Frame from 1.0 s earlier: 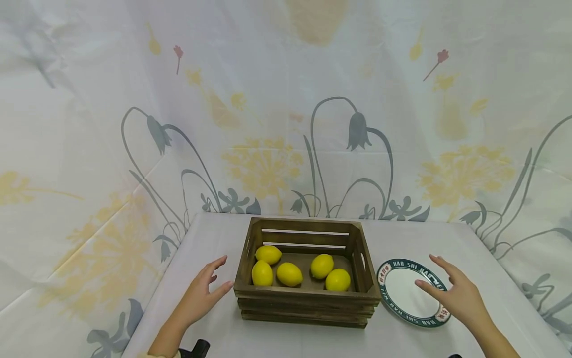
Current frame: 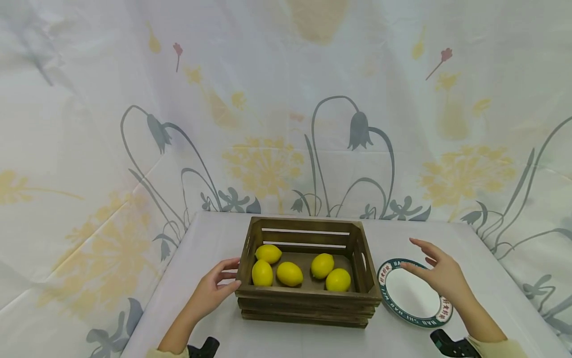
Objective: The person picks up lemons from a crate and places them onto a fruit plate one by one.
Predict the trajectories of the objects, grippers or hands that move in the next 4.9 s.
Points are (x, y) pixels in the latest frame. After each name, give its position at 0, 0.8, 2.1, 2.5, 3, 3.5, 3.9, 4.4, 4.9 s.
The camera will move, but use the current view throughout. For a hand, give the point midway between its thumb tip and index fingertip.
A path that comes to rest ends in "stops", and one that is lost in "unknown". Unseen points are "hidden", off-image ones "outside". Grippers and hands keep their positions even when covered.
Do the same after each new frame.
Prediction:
right hand: (407, 250) (391, 235) (365, 224) (357, 222) (344, 225) (330, 232) (323, 241) (319, 255) (320, 267)

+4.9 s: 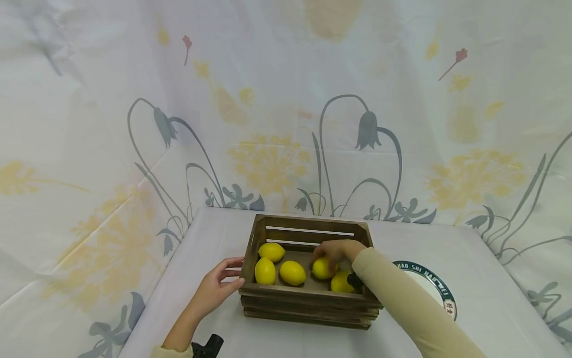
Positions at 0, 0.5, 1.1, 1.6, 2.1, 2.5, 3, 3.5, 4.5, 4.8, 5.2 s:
yellow lemon: (324, 267) (316, 266) (298, 252) (296, 233) (308, 222) (325, 221) (348, 227) (368, 234) (399, 250) (402, 254) (406, 260)
right hand: (324, 268) (315, 267) (298, 250) (296, 232) (309, 219) (325, 218) (348, 224) (369, 230) (400, 246) (404, 249) (408, 254)

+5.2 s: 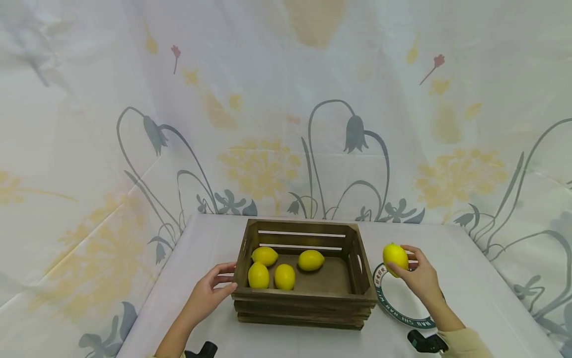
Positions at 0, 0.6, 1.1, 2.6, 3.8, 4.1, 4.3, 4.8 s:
yellow lemon: (395, 259) (393, 266) (392, 273) stops
right hand: (397, 253) (393, 261) (392, 267) (397, 246) (366, 228) (359, 225) (353, 223) (339, 222)

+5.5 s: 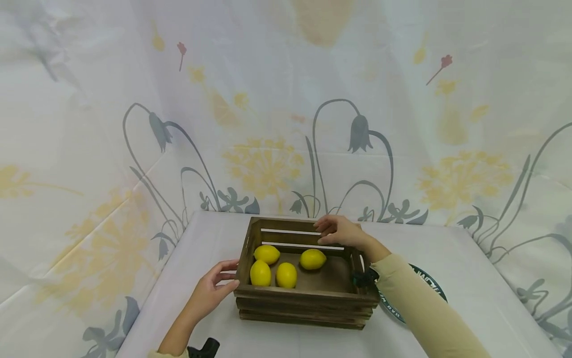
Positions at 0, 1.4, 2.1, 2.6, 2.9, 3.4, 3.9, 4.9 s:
yellow lemon: (313, 260) (309, 266) (300, 255) (294, 238) (297, 229) (315, 213) (336, 211) (376, 222)
right hand: (320, 233) (311, 268) (300, 254) (295, 237) (299, 227) (318, 213) (339, 210) (379, 222)

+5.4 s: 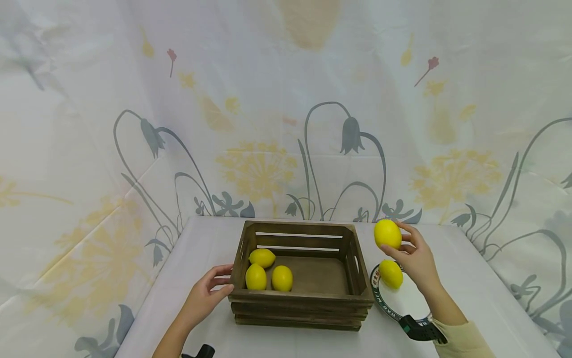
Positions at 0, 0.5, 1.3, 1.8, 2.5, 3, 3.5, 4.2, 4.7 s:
yellow lemon: (388, 235) (406, 249) (412, 265) (411, 278) stops
right hand: (390, 232) (410, 245) (414, 260) (413, 271) (419, 272) (422, 262) (418, 252) (410, 243) (402, 235)

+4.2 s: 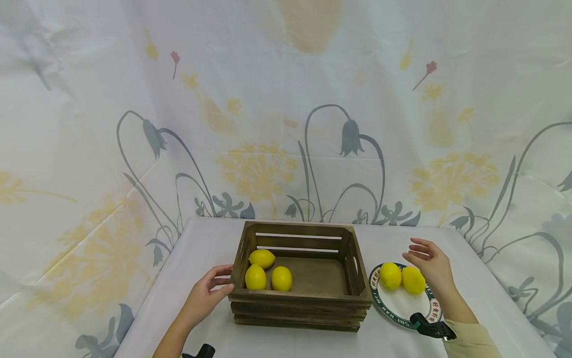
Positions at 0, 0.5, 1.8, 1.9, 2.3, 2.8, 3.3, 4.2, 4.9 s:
right hand: (408, 244) (401, 236) (372, 220) (370, 219) (362, 217) (347, 217) (333, 222) (309, 244) (291, 261)

